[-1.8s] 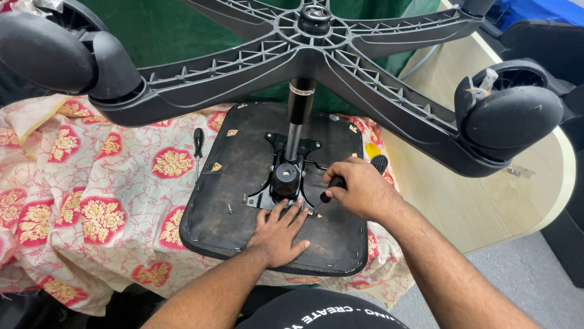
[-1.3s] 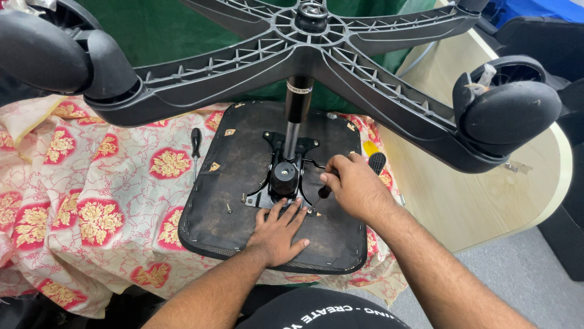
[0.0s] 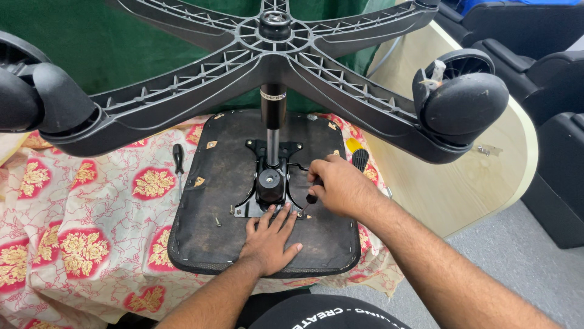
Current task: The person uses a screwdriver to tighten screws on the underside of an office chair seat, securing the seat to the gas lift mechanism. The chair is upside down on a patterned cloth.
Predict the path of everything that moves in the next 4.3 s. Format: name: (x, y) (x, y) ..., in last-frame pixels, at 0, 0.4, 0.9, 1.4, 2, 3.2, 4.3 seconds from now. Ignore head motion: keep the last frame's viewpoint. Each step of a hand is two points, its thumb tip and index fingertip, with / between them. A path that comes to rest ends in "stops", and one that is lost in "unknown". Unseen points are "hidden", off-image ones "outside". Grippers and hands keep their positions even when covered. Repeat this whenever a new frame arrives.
right hand: (311, 192)/(314, 180) (308, 195)/(317, 165) (316, 191)/(304, 177) (315, 195)/(304, 179) (307, 193)/(298, 173) (309, 195)/(307, 178) (302, 175)/(315, 160)

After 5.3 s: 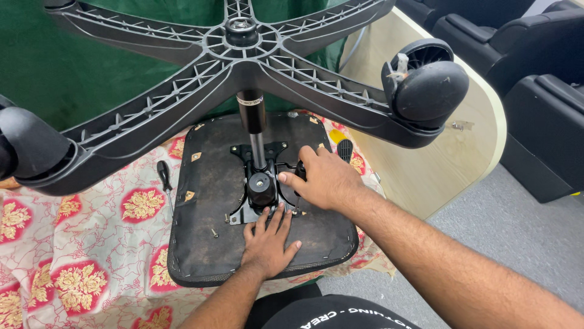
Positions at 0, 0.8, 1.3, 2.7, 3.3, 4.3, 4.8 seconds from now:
black-handled screwdriver: (300, 175) (308, 187) (309, 187) (309, 186) (308, 188) (297, 188) (301, 188)
right hand: (288, 180)/(310, 165) (312, 197)/(302, 185) (306, 193)/(305, 176) (304, 183)/(314, 162) (303, 177)/(312, 165) (297, 197)/(285, 181) (299, 193)/(289, 176)

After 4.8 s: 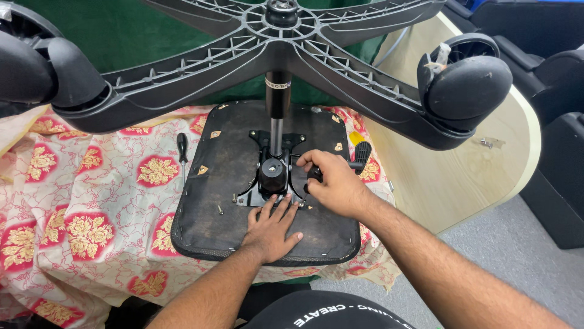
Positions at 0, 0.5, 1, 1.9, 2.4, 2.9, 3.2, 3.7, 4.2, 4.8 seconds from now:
black-handled screwdriver: (312, 178) (314, 173) (309, 176) (315, 168) (311, 171) (307, 173) (311, 170) (338, 189) (337, 205) (344, 212)
left hand: (299, 235)/(295, 203) (299, 234)/(295, 204) (299, 235)/(295, 203) (298, 235)/(294, 204) (296, 236)/(292, 206) (295, 236)/(292, 205) (298, 227)/(293, 201) (296, 204)/(301, 199) (302, 201)/(301, 197) (305, 202)/(303, 192)
right hand: (309, 183)/(301, 164) (310, 178)/(307, 158) (302, 169)/(304, 154) (314, 165)/(313, 143) (312, 169)/(317, 145) (308, 166)/(309, 154) (311, 171)/(313, 149) (338, 187)/(345, 173) (336, 206)/(345, 191) (341, 212)/(353, 198)

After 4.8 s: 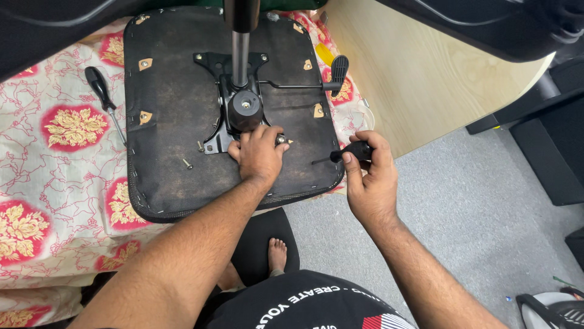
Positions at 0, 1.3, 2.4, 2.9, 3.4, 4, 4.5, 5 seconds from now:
black-handled screwdriver: (349, 153) (347, 153) (350, 149) (346, 132) (345, 135) (346, 121) stops
metal screw: (281, 139) (279, 142) (283, 144) (283, 148) (287, 152) stops
left hand: (288, 146)/(283, 134) (285, 148)/(287, 142) (288, 151)/(287, 140) (286, 155)/(289, 143) (291, 158)/(289, 150) (295, 155)/(289, 154) (294, 160)/(291, 156) (294, 162)/(290, 157)
right hand: (345, 154)/(359, 135) (343, 154)/(356, 133) (347, 149)/(359, 129) (342, 129)/(355, 109) (342, 139)/(351, 114) (338, 125)/(355, 96) (334, 130)/(344, 100) (335, 129)/(345, 100)

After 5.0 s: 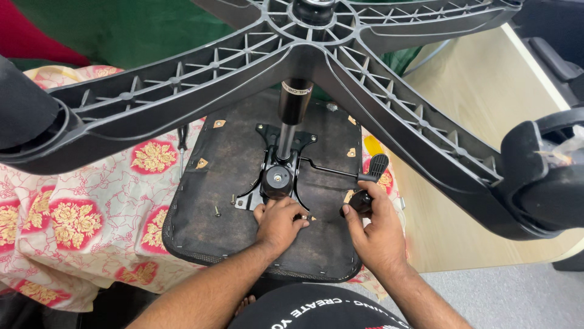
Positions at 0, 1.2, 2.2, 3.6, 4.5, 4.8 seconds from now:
black-handled screwdriver: (357, 204) (365, 208) (365, 213) (392, 174) stops
metal screw: (304, 218) hidden hidden (228, 186) stops
left hand: (308, 225)/(307, 218) (284, 233)/(285, 228) (252, 229)/(263, 214) (313, 226)/(321, 200) (324, 236)/(330, 209) (324, 236)/(330, 209)
right hand: (346, 209)/(362, 184) (356, 212)/(374, 187) (357, 215)/(378, 196) (386, 172)/(408, 154) (380, 164)/(407, 160) (379, 163)/(407, 160)

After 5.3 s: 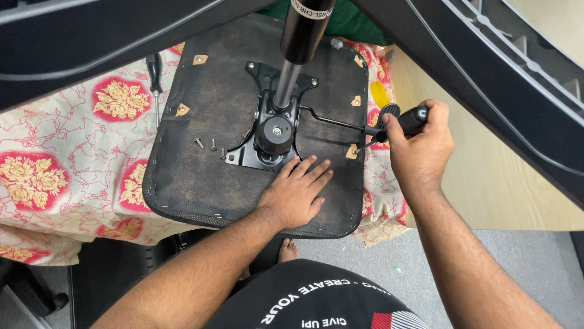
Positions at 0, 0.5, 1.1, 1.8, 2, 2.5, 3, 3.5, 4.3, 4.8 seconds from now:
black-handled screwdriver: (401, 125) (404, 123) (393, 126) (393, 128) (394, 127) (406, 120) (406, 122) (398, 131) (398, 134) (395, 139)
five-legged chair base with casters: (474, 59) (474, 59) (474, 59) (474, 59) (474, 59) outside outside outside stops
left hand: (321, 200)/(328, 171) (321, 200)/(329, 172) (320, 200)/(327, 171) (320, 196)/(330, 165) (349, 167)/(346, 126) (391, 108)/(423, 72) (392, 107)/(431, 66) (337, 172)/(351, 122) (324, 198)/(322, 159) (323, 199)/(322, 160)
right hand: (388, 117)/(421, 112) (392, 111)/(425, 119) (384, 136)/(389, 118) (395, 128)/(402, 111) (394, 128)/(402, 113) (383, 123)/(399, 113) (389, 120)/(404, 116) (400, 133)/(400, 115) (397, 141)/(405, 122) (402, 131)/(408, 121)

